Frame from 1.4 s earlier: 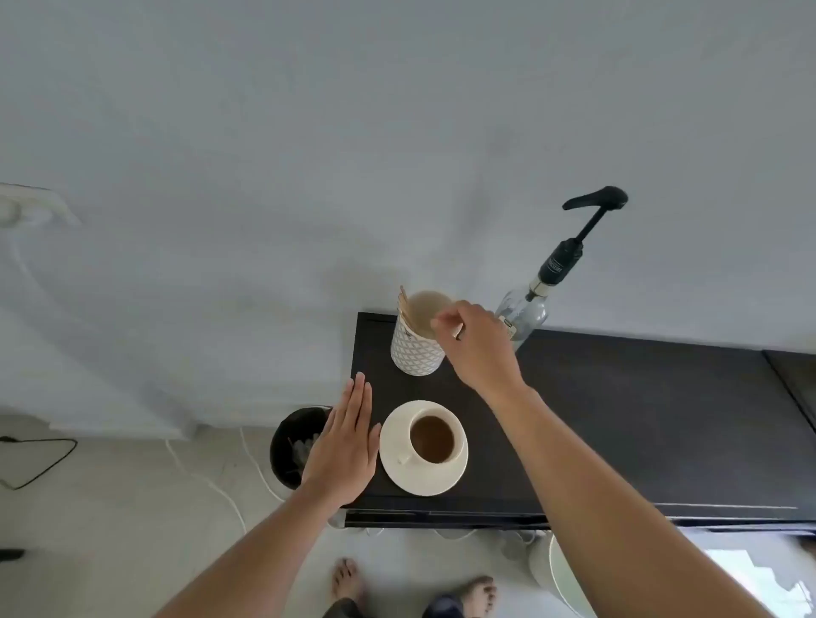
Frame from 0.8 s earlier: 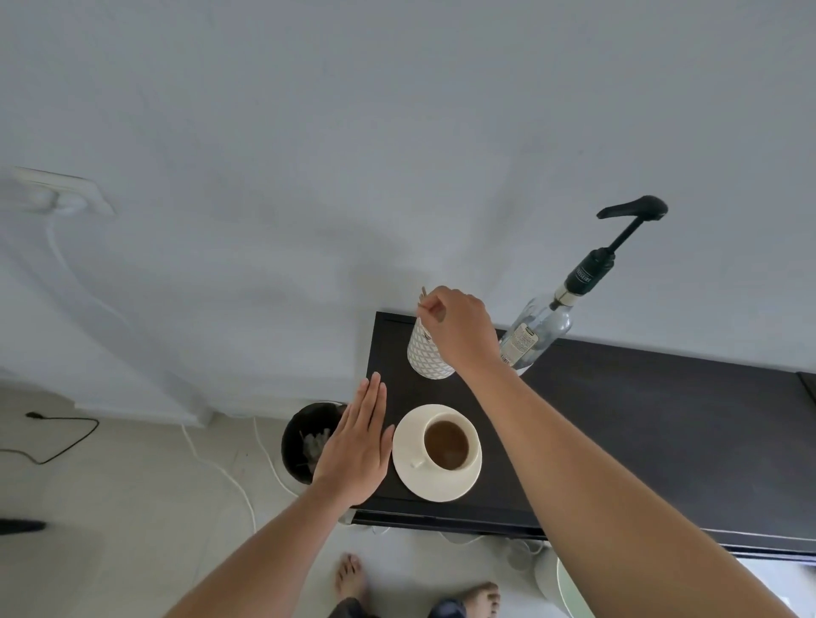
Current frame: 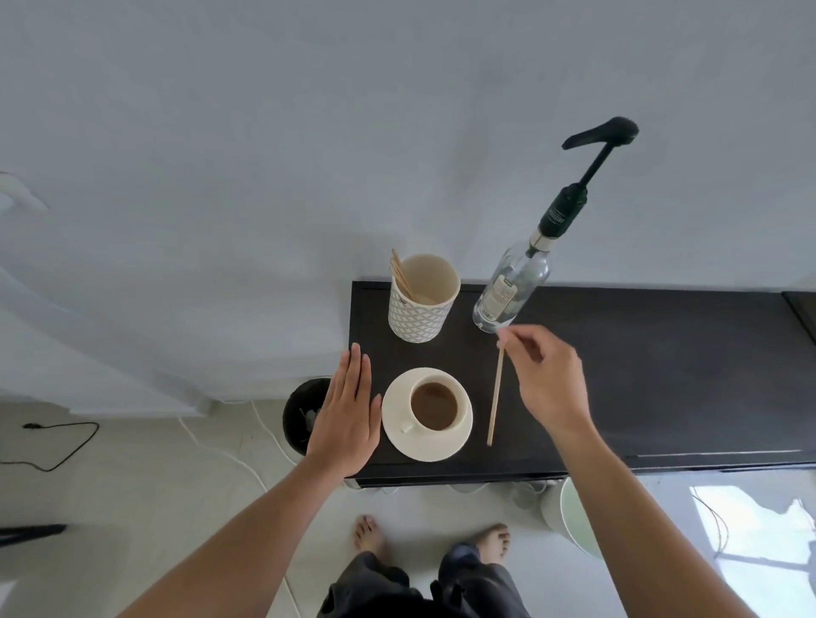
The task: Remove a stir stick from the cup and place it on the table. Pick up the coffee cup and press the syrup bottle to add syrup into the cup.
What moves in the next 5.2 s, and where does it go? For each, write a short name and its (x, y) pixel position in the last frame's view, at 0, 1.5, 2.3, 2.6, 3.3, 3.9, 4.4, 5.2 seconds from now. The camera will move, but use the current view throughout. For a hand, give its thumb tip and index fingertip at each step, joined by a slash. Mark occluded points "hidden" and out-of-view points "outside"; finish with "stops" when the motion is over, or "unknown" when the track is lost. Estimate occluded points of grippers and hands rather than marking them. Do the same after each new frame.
wooden stir stick: (496, 392) (585, 413) stops
white coffee cup: (433, 405) (435, 407) (483, 288) (511, 238) (543, 177) (546, 181) (551, 176) (549, 189)
black pump head of syrup bottle: (607, 132) (607, 132) (607, 132) (607, 132) (589, 139) (583, 150) (587, 138) (586, 149)
left hand: (375, 395)/(362, 357) (456, 436)/(431, 381) (507, 323)/(483, 257) (535, 275)/(515, 204) (575, 210)/(552, 140) (580, 212)/(555, 144) (583, 209)/(560, 136) (580, 220)/(557, 154)
right hand: (508, 333)/(503, 335) (491, 407)/(502, 374) (595, 280)/(586, 273) (663, 83)/(626, 96) (622, 101)/(584, 100) (614, 118)/(576, 114) (626, 102)/(582, 107) (618, 115)/(578, 119)

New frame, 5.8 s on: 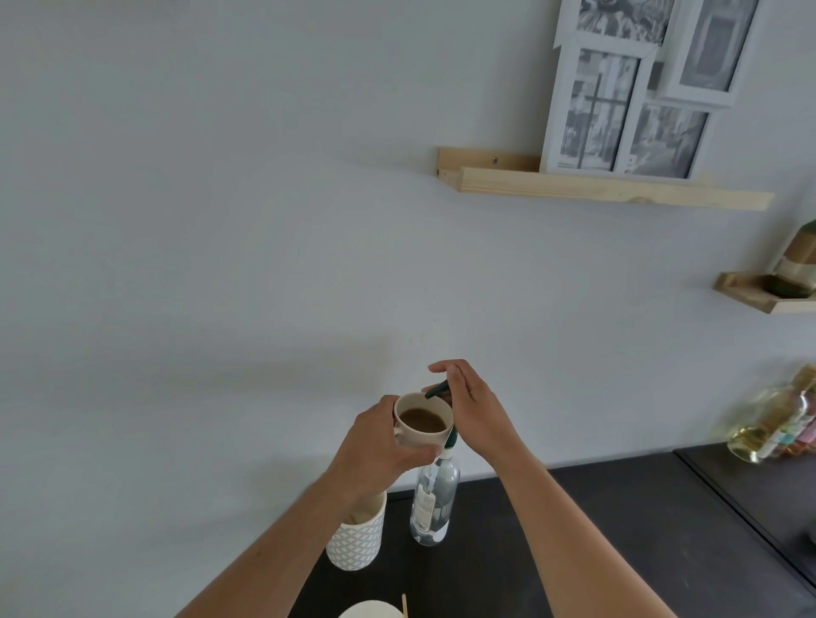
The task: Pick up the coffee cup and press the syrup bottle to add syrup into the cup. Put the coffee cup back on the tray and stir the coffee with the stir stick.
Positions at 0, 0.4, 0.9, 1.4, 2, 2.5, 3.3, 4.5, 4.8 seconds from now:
white coffee cup: (422, 420) (423, 419) (423, 413) (422, 412) (422, 408) (423, 409) (409, 431) (349, 607) outside
black pump head of syrup bottle: (441, 389) (442, 383) (443, 388) (441, 394) (444, 385) (445, 387) (443, 383) (455, 377) (455, 377)
left hand: (443, 439)/(424, 407) (443, 440)/(423, 405) (449, 432)/(420, 388) (447, 435)/(418, 390) (444, 431)/(418, 385) (444, 433)/(416, 386) (430, 456)/(403, 406) outside/(345, 574) outside/(340, 592)
right hand: (455, 367)/(432, 369) (456, 361)/(434, 364) (458, 366)/(434, 368) (456, 372)/(433, 374) (457, 361)/(434, 367) (459, 366)/(435, 370) (453, 363)/(431, 367) (437, 599)/(441, 609) outside

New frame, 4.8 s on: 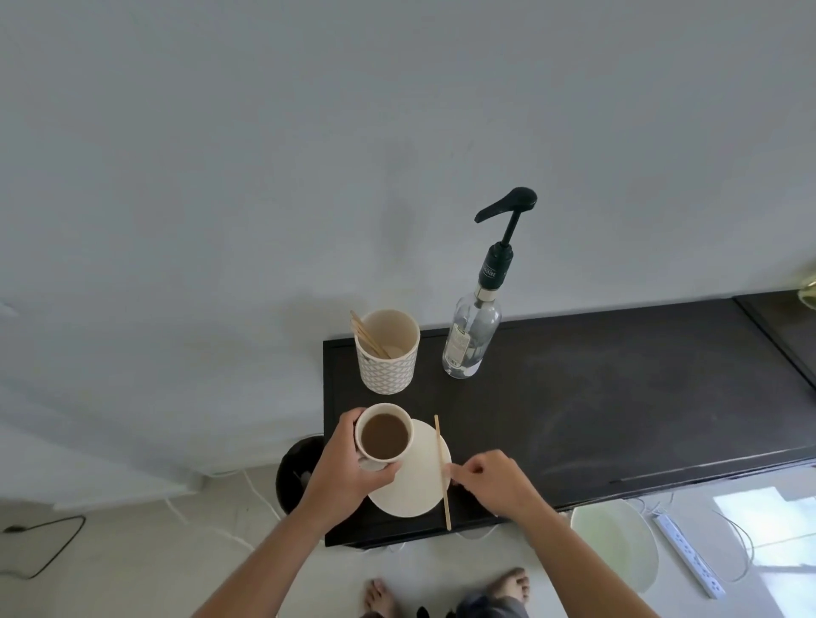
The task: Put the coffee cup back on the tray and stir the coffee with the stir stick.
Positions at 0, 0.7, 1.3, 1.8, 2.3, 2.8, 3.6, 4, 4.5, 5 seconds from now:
wooden stir stick: (442, 473) (442, 473) (442, 473) (438, 486) (444, 477) (432, 501) (358, 529) (345, 523) (370, 492) (359, 479)
white coffee cup: (384, 436) (397, 443) (403, 437) stops
left hand: (404, 464)/(377, 413) (416, 471)/(391, 419) (423, 465)/(396, 412) (418, 472)/(398, 409) (372, 452)/(370, 448) (368, 444)/(377, 454) stops
right hand: (448, 463)/(460, 491) (453, 452)/(454, 472) (445, 449)/(456, 469) (445, 457)/(456, 464) (458, 466)/(465, 477) (479, 435)/(476, 433) (424, 424)/(423, 423) (424, 419)/(422, 423) (438, 405)/(439, 408) (434, 404)/(431, 408)

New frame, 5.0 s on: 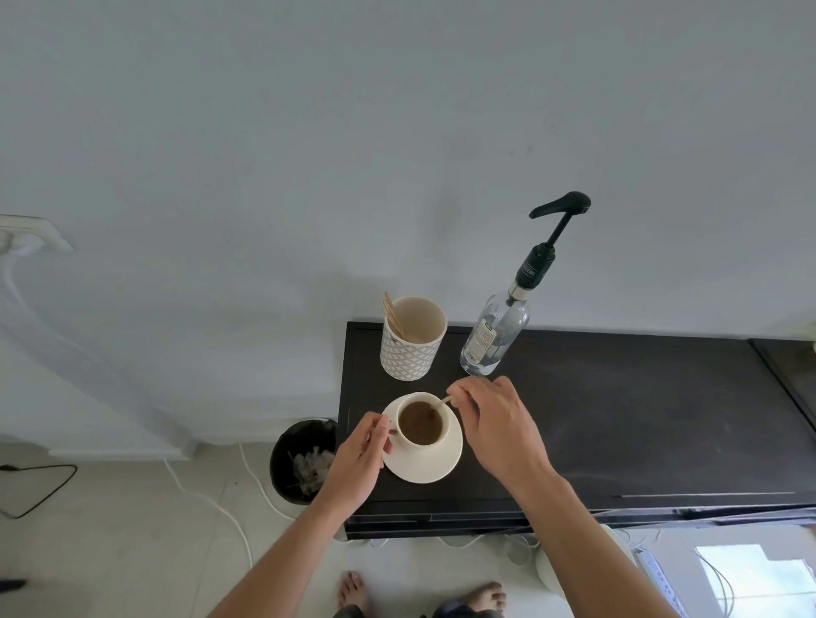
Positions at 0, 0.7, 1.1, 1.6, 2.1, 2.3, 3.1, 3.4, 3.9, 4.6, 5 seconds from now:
wooden stir stick: (444, 401) (451, 415) (451, 415) (440, 402) (425, 415) (448, 407) (442, 399) (450, 405) (426, 405) stops
right hand: (458, 390)/(454, 394) (463, 390)/(461, 397) (463, 389)/(462, 396) (457, 393)/(449, 398) (440, 401)/(434, 405) (460, 386)/(459, 392) (456, 385)/(450, 392) (463, 380)/(463, 389) (446, 392)/(440, 396) (446, 393)/(440, 399) (448, 397)/(442, 405)

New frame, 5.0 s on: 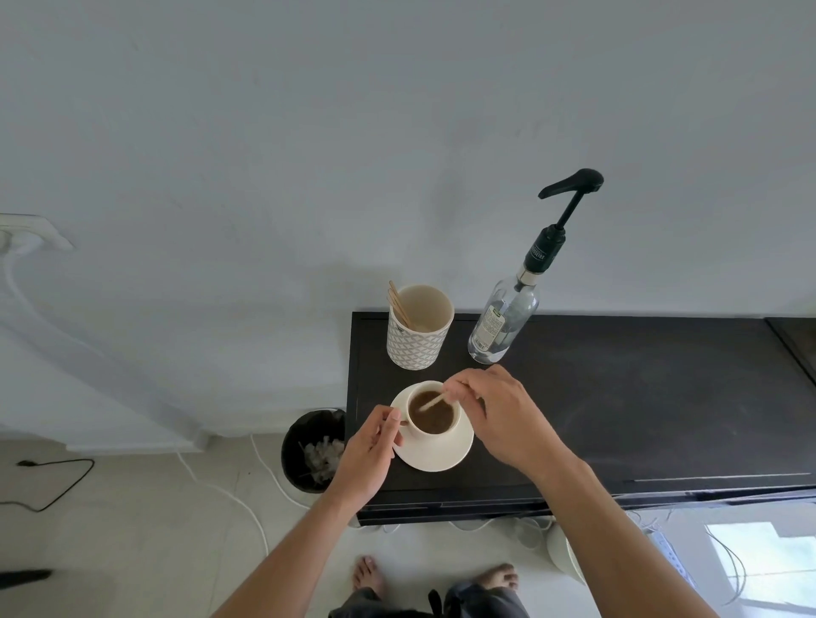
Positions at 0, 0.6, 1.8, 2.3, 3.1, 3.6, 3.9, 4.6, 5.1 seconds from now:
wooden stir stick: (437, 400) (453, 389) (447, 410) (453, 388) (433, 404) (448, 410) (443, 406) (458, 388) (452, 381)
left hand: (393, 413)/(401, 428) (394, 414)/(403, 429) (394, 413)/(403, 426) (394, 414)/(403, 428) (395, 413)/(403, 429) (395, 413)/(404, 429) (395, 413)/(404, 428) (392, 400)/(395, 396) (441, 376)/(440, 367)
right hand: (457, 386)/(451, 394) (466, 377)/(462, 383) (455, 382)/(455, 387) (460, 378)/(459, 377) (448, 390)/(444, 392) (452, 383)/(451, 386) (453, 381)/(450, 388) (480, 373)/(477, 371) (469, 359)/(471, 360)

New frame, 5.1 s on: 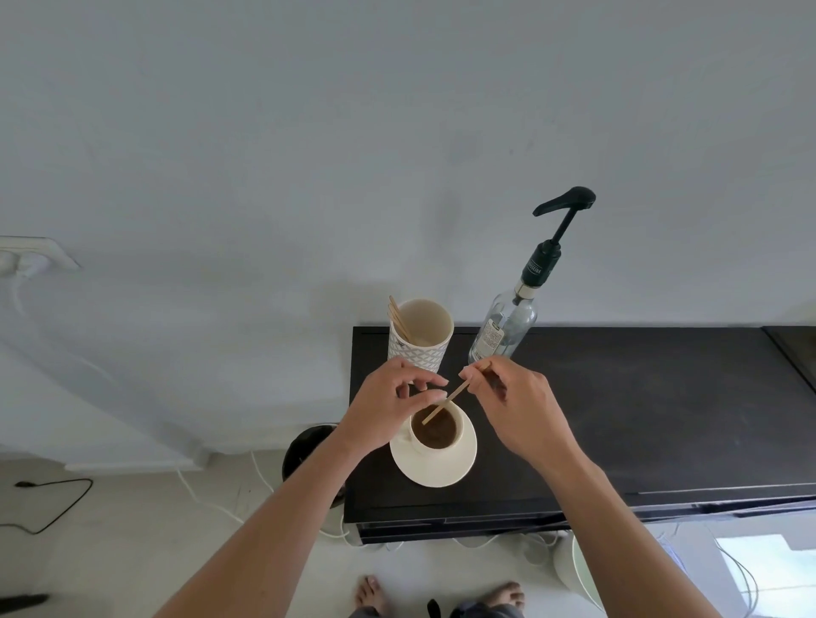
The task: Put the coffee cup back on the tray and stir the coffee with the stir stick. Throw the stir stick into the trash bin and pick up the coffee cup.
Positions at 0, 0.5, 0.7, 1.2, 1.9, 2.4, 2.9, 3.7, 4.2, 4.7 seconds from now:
wooden stir stick: (453, 395) (446, 393) (424, 379) (365, 390) (302, 393) (321, 438) (321, 438) hidden hidden hidden
left hand: (442, 390)/(441, 381) (441, 392)/(439, 390) (418, 381)/(417, 379) (353, 374)/(359, 380) (300, 393)/(298, 398) (291, 399)/(289, 396) (303, 401)/(305, 399) (398, 402)/(389, 437) (410, 408)/(396, 436) (411, 409)/(396, 440)
right hand: (469, 373)/(471, 373) (464, 368)/(463, 368) (479, 375)/(471, 374) (488, 438)/(485, 416) (481, 436)/(484, 409) (478, 436)/(483, 407) (479, 436)/(483, 408) (485, 404)/(483, 419) (462, 414)/(468, 429) (462, 418)/(467, 428)

